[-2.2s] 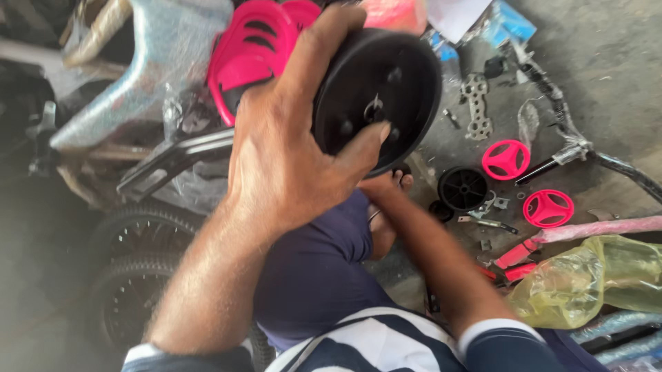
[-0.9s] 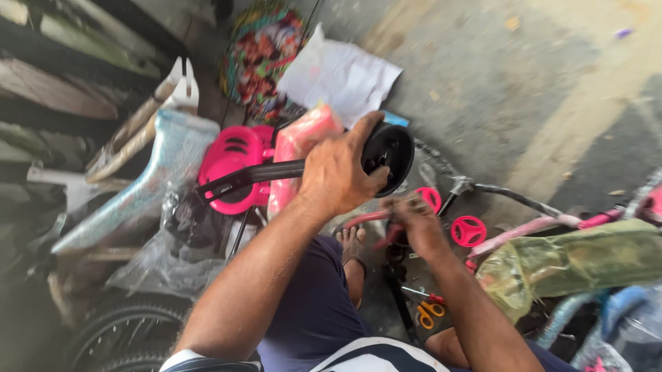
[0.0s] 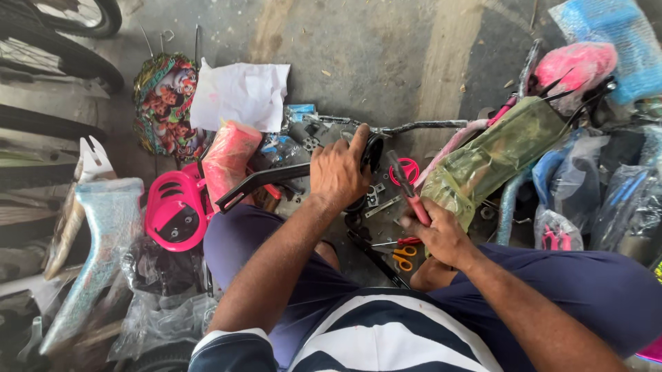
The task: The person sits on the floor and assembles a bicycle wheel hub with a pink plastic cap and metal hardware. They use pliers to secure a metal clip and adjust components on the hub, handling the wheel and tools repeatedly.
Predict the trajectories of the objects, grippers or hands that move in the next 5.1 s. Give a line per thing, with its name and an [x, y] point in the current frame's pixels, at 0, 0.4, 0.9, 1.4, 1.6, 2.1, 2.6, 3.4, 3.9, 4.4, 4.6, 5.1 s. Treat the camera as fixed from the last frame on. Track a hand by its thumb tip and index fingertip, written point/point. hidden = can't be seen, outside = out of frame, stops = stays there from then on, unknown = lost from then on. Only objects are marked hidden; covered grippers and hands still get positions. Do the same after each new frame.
black training wheel with metal bracket: [368, 155] [367, 154] [366, 152] [368, 152] [369, 153] [363, 137] [371, 145] [372, 150] [379, 159] [372, 159] [375, 164] [377, 165]
pliers with pink-red handles: [409, 192] [402, 186] [400, 190] [401, 192] [398, 199] [397, 201] [403, 194] [398, 201] [398, 200] [422, 202] [434, 193] [427, 204]
left hand: [365, 166]/[364, 122] [358, 167]/[360, 124] [355, 166]/[360, 125] [359, 164]/[364, 124] [362, 166]/[367, 126] [364, 156]/[352, 108] [365, 164]/[367, 122] [361, 171]/[373, 130] [373, 182]/[371, 128] [366, 172]/[362, 125] [371, 181]/[368, 132] [373, 181]/[371, 135]
right hand: [404, 219]/[405, 201] [404, 211]/[406, 191] [401, 213]/[406, 192] [399, 218]/[409, 208] [401, 220]/[402, 225] [403, 226]/[396, 230] [403, 216]/[415, 218] [411, 220]/[395, 212] [416, 227]/[409, 237] [428, 247]/[418, 200] [435, 238]/[433, 191] [431, 235]/[437, 216]

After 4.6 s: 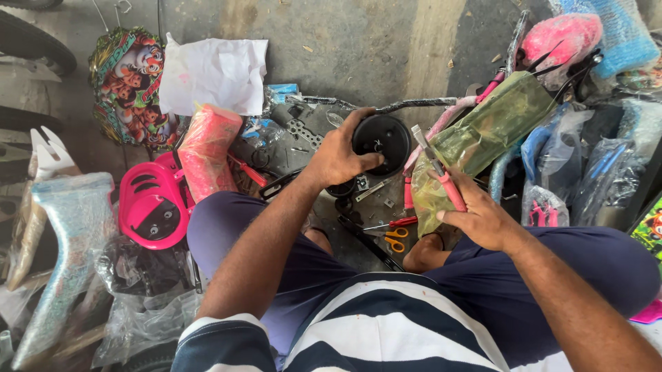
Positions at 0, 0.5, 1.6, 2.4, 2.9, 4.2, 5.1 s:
pliers with pink-red handles: [439, 172] [432, 183] [414, 183] [425, 204] [428, 174] [418, 176] [418, 173]
left hand: [376, 162]/[371, 111] [378, 162]/[374, 114] [376, 162]/[379, 115] [379, 181]/[375, 125] [376, 183]/[376, 122] [375, 181]/[371, 123] [375, 182]/[367, 124]
right hand: [441, 217]/[437, 169] [438, 214]/[442, 195] [419, 217]/[425, 197] [433, 253]/[409, 213] [446, 193]/[435, 167] [435, 203]/[428, 174] [431, 200]/[427, 166]

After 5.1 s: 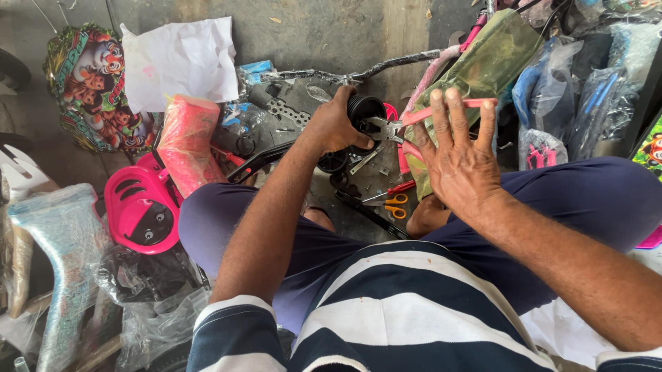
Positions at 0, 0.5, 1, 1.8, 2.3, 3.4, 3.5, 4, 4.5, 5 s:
black training wheel with metal bracket: [365, 117] [368, 121] [369, 125] [369, 122] [371, 123] [372, 119] [372, 120] [372, 122] [373, 126] [374, 106]
pliers with pink-red handles: [411, 130] [404, 128] [409, 131] [411, 128] [411, 132] [414, 130] [413, 130] [407, 133] [406, 137] [430, 124]
left hand: [369, 148]/[351, 90] [369, 149]/[354, 93] [371, 151]/[359, 98] [369, 151]/[358, 97] [371, 152]/[357, 99] [373, 149]/[355, 93] [373, 149]/[355, 93] [373, 151]/[355, 96] [372, 153]/[358, 100] [378, 137]/[364, 78]
right hand: [429, 155]/[419, 120] [422, 149]/[420, 114] [443, 136]/[455, 113] [438, 137]/[442, 106] [440, 147]/[445, 115] [438, 149]/[446, 119] [434, 149]/[443, 117] [419, 152]/[438, 110] [426, 147]/[439, 116] [448, 159]/[454, 141]

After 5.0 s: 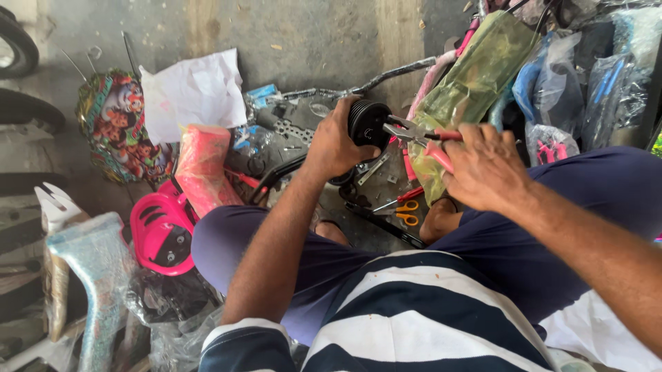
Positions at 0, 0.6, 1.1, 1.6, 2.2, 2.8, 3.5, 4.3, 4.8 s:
black training wheel with metal bracket: [369, 124] [371, 114] [371, 114] [345, 92] [331, 96] [341, 99] [375, 150] stops
pliers with pink-red handles: [423, 138] [418, 139] [411, 149] [411, 160] [386, 210] stops
pink three-spoke hub cap: [390, 125] [390, 125] [390, 125] [390, 125] [394, 127] [407, 81] [377, 162] [387, 156] [372, 159]
left hand: [375, 153]/[357, 98] [375, 138]/[359, 88] [371, 141]/[359, 89] [359, 104]/[330, 84] [291, 85]/[309, 87] [300, 79]/[324, 81] [335, 120]/[371, 127] [343, 118]/[371, 130] [340, 118]/[378, 131]
right hand: [446, 171]/[450, 151] [433, 167]/[437, 147] [426, 184]/[431, 171] [417, 192]/[424, 180] [375, 156]/[380, 140] [402, 87]/[403, 71] [383, 181]/[367, 156] [391, 170]/[384, 145] [368, 173]/[368, 148]

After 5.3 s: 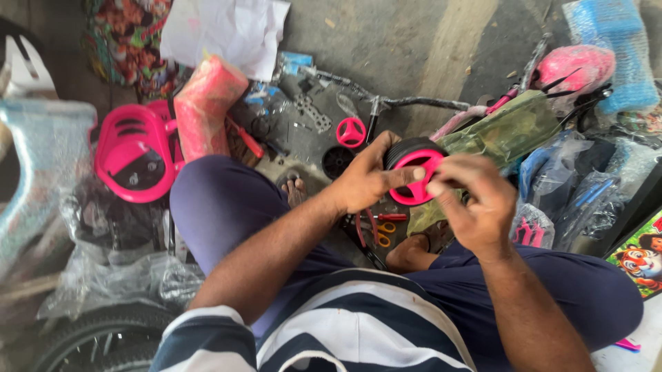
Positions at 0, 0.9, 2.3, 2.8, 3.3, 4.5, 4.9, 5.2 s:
black training wheel with metal bracket: [416, 165] [415, 176] [414, 173] [407, 157] [414, 171] [423, 171] [428, 166] [433, 169]
pink three-spoke hub cap: [418, 177] [436, 191] [445, 190] [431, 169] [444, 185] [463, 185] [458, 178] [462, 177]
left hand: [420, 173]/[411, 154] [426, 185]/[403, 165] [429, 183]/[400, 159] [410, 154]/[391, 142] [426, 189]/[408, 148] [428, 194]/[406, 152] [404, 149]/[403, 154] [409, 156]/[406, 156]
right hand: [428, 183]/[441, 162] [422, 178]/[425, 155] [417, 173]/[425, 148] [419, 172]/[424, 138] [425, 179]/[430, 144] [420, 180]/[448, 148] [414, 173]/[440, 160] [420, 171]/[444, 161]

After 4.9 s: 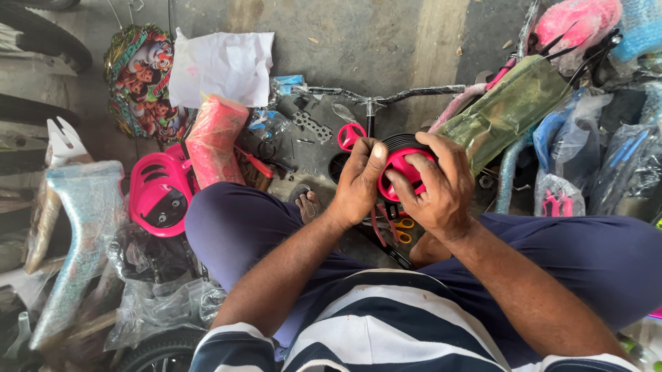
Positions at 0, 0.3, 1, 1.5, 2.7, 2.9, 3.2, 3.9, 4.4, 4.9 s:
black training wheel with metal bracket: [405, 162] [410, 164] [404, 177] [394, 160] [390, 168] [390, 167] [390, 167] [390, 175] [391, 162] [391, 158]
pink three-spoke hub cap: [407, 174] [412, 175] [407, 192] [398, 173] [390, 179] [389, 178] [390, 176] [390, 188] [387, 168] [391, 169]
left hand: [380, 149]/[385, 154] [385, 155]/[388, 155] [409, 201]/[393, 167] [396, 167]/[377, 151] [405, 181]/[387, 152] [405, 174]/[382, 156] [400, 168]/[380, 152] [407, 183]/[386, 153] [380, 147]/[377, 139] [399, 168]/[380, 144]
right hand: [389, 172]/[410, 155] [395, 169]/[413, 155] [405, 183]/[411, 140] [404, 176]/[410, 140] [403, 172]/[407, 143] [399, 168]/[404, 148] [398, 164]/[402, 145] [399, 175]/[399, 150] [396, 181]/[408, 138] [399, 170]/[411, 144]

